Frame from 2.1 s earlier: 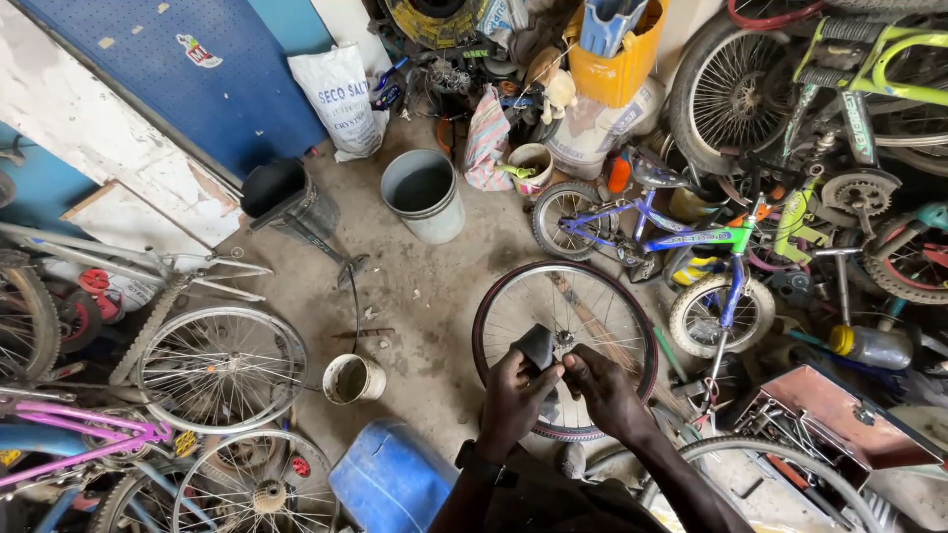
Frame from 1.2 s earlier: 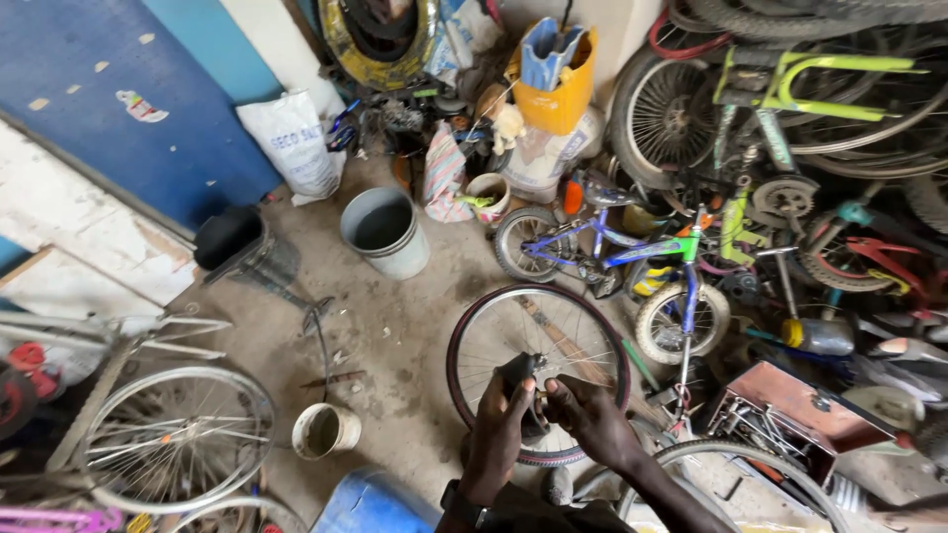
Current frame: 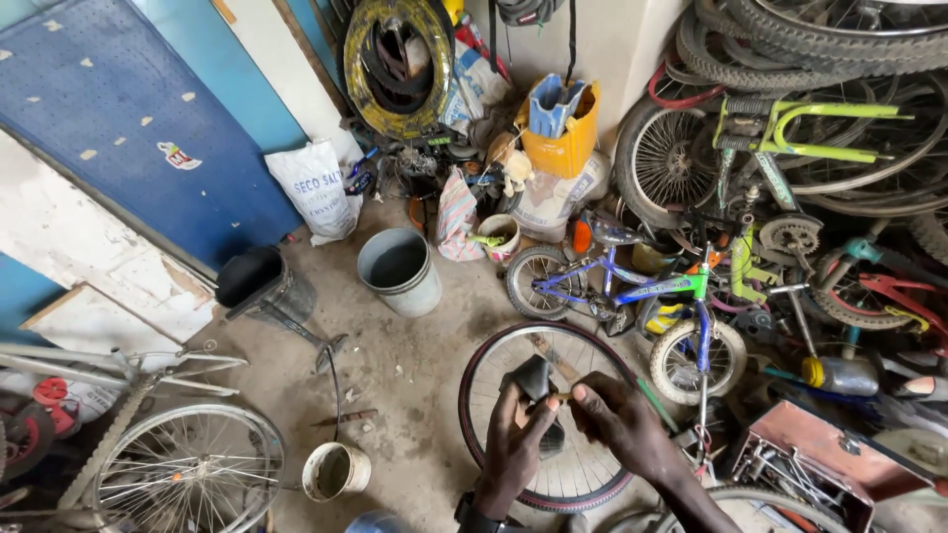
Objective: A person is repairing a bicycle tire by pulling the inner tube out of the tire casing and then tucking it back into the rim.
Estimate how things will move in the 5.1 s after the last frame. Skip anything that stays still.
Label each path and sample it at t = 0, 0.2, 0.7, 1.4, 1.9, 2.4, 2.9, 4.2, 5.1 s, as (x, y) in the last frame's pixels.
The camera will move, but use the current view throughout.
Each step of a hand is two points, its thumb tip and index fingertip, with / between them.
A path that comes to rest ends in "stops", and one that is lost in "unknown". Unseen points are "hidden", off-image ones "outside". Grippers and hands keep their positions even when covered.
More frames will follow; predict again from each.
black rubber inner tube: (532, 382) (536, 375) (547, 350) (534, 345) (536, 348) (529, 348) (529, 353) (521, 358) (519, 346)
left hand: (552, 401)/(548, 386) (559, 397)/(550, 374) (572, 372)/(559, 327) (568, 372)/(537, 322) (568, 371)/(541, 320) (558, 371)/(552, 349) (556, 374)/(541, 333) (543, 373)/(543, 362) (527, 355)/(520, 334)
right hand: (573, 388)/(577, 419) (578, 395)/(567, 397) (589, 364)/(593, 397) (579, 356)/(579, 371) (572, 359)/(574, 369) (575, 370)/(563, 352) (576, 370)/(566, 381) (568, 361)/(568, 368) (549, 354)/(543, 363)

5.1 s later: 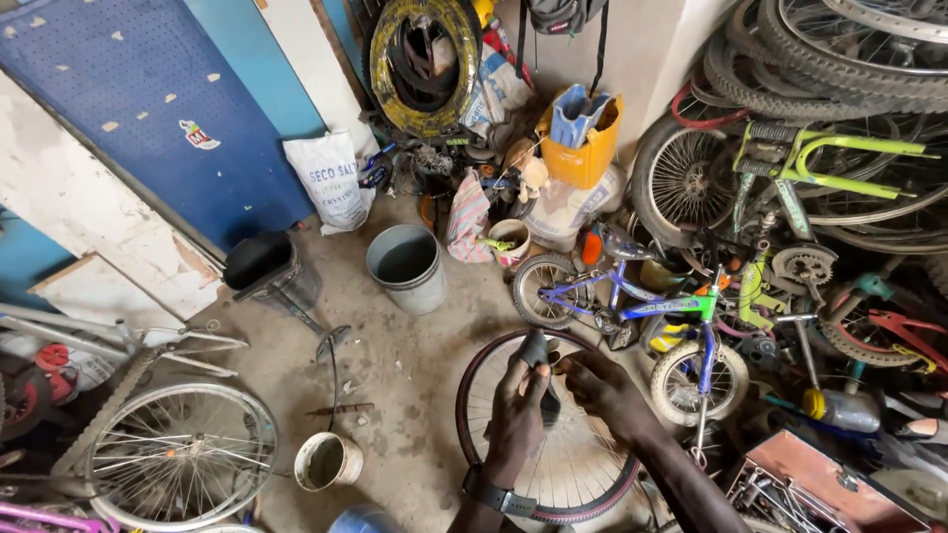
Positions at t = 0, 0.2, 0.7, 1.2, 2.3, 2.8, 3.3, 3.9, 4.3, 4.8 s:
black rubber inner tube: (535, 354) (541, 352) (537, 347) (541, 343) (554, 349) (555, 357) (553, 365) (558, 373) (555, 381) (557, 391)
left hand: (544, 364)/(535, 342) (552, 367)/(555, 353) (553, 361)/(553, 346) (556, 355)/(556, 344) (568, 362)/(575, 345) (567, 372)/(569, 363) (567, 380)/(565, 373) (571, 392)/(571, 373) (571, 396)/(572, 383) (573, 409)/(570, 389)
right hand: (565, 365)/(557, 373) (562, 363)/(560, 377) (557, 362)/(556, 370) (565, 360)/(561, 367) (576, 363)/(574, 382) (574, 374)/(570, 389) (582, 397)/(576, 387) (581, 398)/(583, 416) (578, 407)/(569, 408) (587, 424)/(579, 406)

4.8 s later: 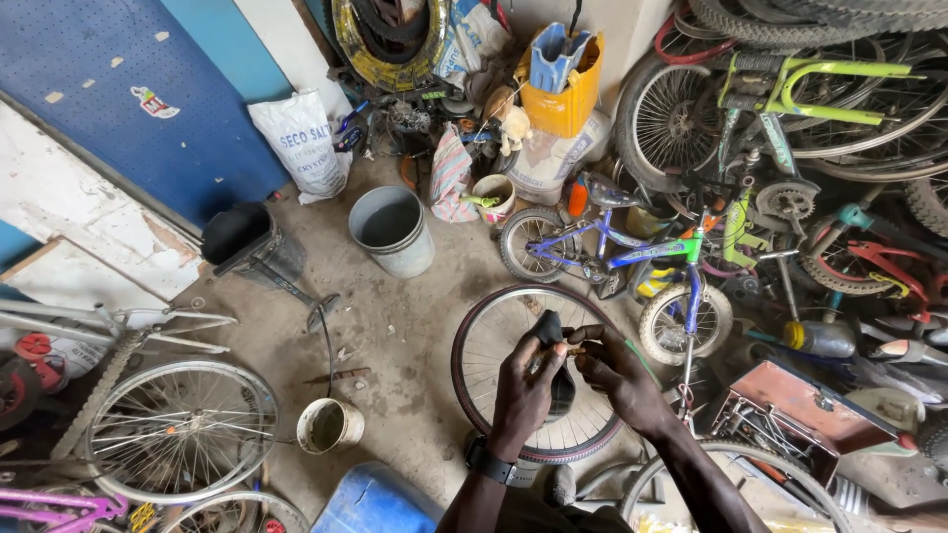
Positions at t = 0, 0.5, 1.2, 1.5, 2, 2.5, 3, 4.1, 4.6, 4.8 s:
black rubber inner tube: (548, 333) (552, 334) (563, 323) (564, 305) (587, 282) (642, 283) (693, 297) (698, 304) (697, 309) (705, 306)
left hand: (565, 348)/(562, 330) (569, 349)/(570, 332) (580, 334)/(582, 322) (577, 315)/(580, 312) (600, 292)/(601, 290) (668, 288)/(661, 284) (730, 296)/(709, 290) (716, 312)/(702, 315) (714, 318)/(707, 328) (733, 302)/(726, 313)
right hand: (579, 362)/(571, 346) (576, 354)/(583, 370) (592, 338)/(595, 360) (586, 332)/(583, 325) (613, 307)/(607, 306) (673, 296)/(662, 317) (718, 324)/(717, 320) (734, 325)/(721, 311) (738, 333)/(724, 318) (731, 328)/(720, 323)

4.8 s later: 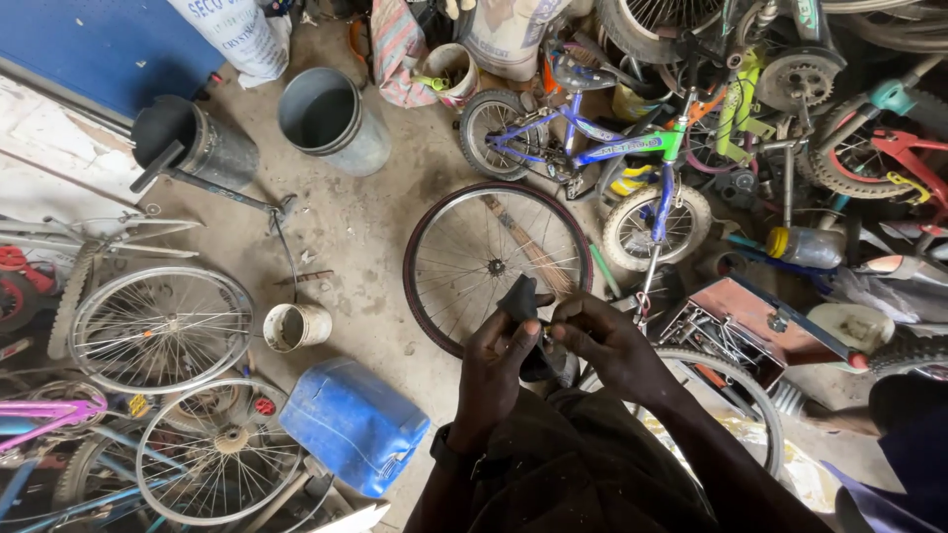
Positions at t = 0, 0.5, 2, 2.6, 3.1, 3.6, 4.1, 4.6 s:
black rubber inner tube: (521, 303) (526, 307) (521, 304) (509, 309) (493, 322) (486, 326) (476, 332) (470, 330)
left hand: (536, 312)/(546, 312) (536, 319)/(546, 318) (534, 323)/(540, 316) (520, 323)/(530, 305) (504, 334)/(513, 317) (492, 335)/(506, 322) (484, 344)/(495, 321) (477, 345)/(489, 329)
right hand: (552, 329)/(545, 319) (557, 330)/(554, 334) (554, 338)/(548, 314) (544, 347)/(538, 329) (532, 333)/(524, 358) (532, 342)/(522, 348) (525, 349)/(521, 345) (523, 337)/(513, 351)

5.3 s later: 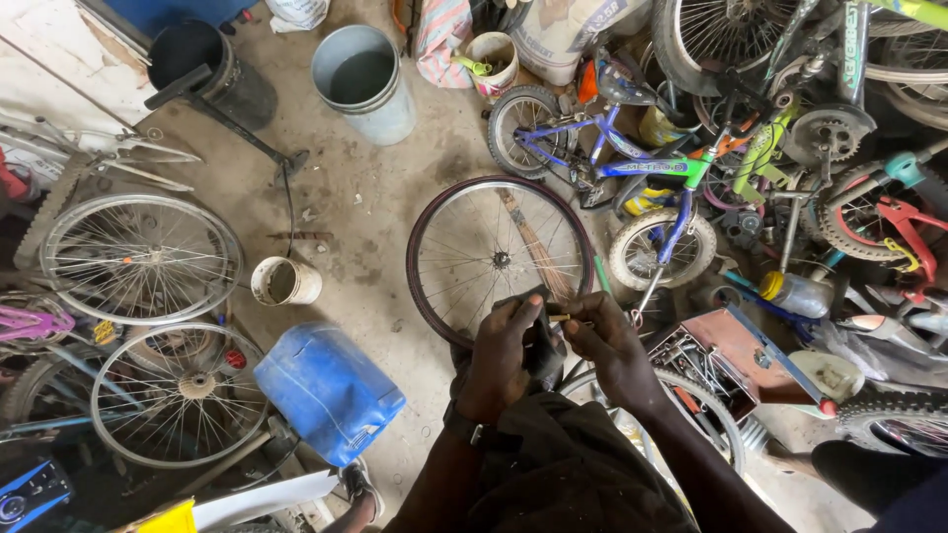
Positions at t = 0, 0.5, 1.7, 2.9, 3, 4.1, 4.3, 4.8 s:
black rubber inner tube: (541, 335) (544, 313) (528, 280) (508, 292) (501, 298) (407, 254) (405, 256) (424, 262)
left hand: (536, 296)/(547, 309) (545, 292)/(552, 307) (537, 295)/(545, 264) (519, 307)/(517, 295) (512, 304)/(510, 292) (383, 235)/(393, 240) (385, 237)/(395, 241) (403, 265)/(403, 268)
right hand: (572, 326)/(563, 308) (586, 304)/(566, 319) (559, 332)/(551, 313) (533, 328)/(530, 343) (528, 328)/(528, 347) (395, 250)/(418, 264) (375, 278)/(392, 297) (422, 316)/(443, 316)

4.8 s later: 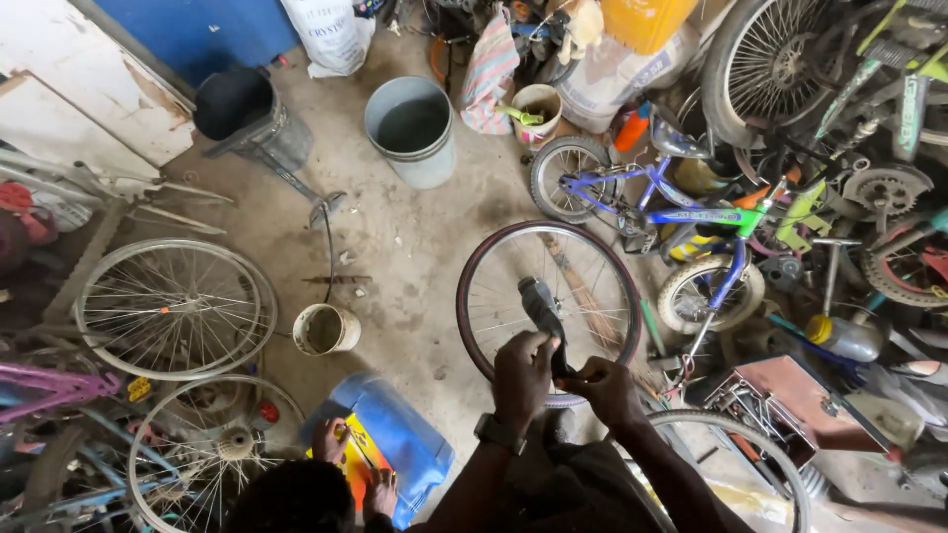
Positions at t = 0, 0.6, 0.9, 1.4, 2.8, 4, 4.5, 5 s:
black rubber inner tube: (548, 326) (559, 359) (550, 365) (552, 378) (471, 312) (395, 350) (395, 350) hidden
yellow and orange cardboard box: (355, 459) (355, 459) (355, 459) (355, 459) (355, 459) (342, 460) (308, 431) (279, 388)
left hand: (559, 338)/(554, 340) (560, 375)/(562, 375) (565, 398)/(552, 380) (546, 373)/(546, 372) (415, 350)/(418, 351) (322, 489)/(344, 487) (297, 454)/(299, 461) (284, 399)/(282, 408)
right hand: (556, 384)/(575, 383) (580, 381)/(579, 408) (571, 385)/(565, 380) (559, 419)/(562, 415) (472, 335)/(476, 340) (321, 434)/(325, 425) (296, 406)/(299, 395) (266, 364)/(277, 356)

